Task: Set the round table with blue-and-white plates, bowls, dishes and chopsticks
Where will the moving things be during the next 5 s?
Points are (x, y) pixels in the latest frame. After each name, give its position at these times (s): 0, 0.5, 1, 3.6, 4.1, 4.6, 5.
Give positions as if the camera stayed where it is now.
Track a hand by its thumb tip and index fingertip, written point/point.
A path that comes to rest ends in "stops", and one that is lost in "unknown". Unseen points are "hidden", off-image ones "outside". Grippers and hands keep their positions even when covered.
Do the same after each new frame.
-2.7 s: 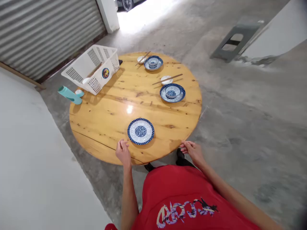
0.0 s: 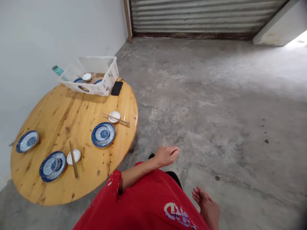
blue-and-white bowl: (79, 80) (79, 80) (79, 80) (77, 77) (78, 63) (130, 92) (159, 134)
left hand: (176, 153)/(177, 158) (177, 111)/(181, 114) (152, 91)/(155, 92) unknown

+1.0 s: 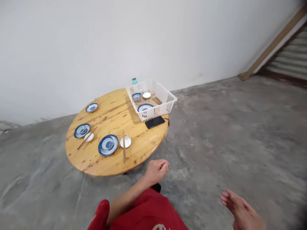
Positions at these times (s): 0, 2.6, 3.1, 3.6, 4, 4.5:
blue-and-white bowl: (137, 96) (139, 90) (140, 86) (129, 149) (108, 209) (60, 208)

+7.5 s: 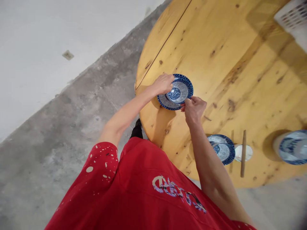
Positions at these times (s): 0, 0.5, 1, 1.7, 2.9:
right hand: (186, 102)/(185, 99) (185, 102)/(184, 100) (187, 97)/(184, 100) (202, 178)/(190, 174) outside

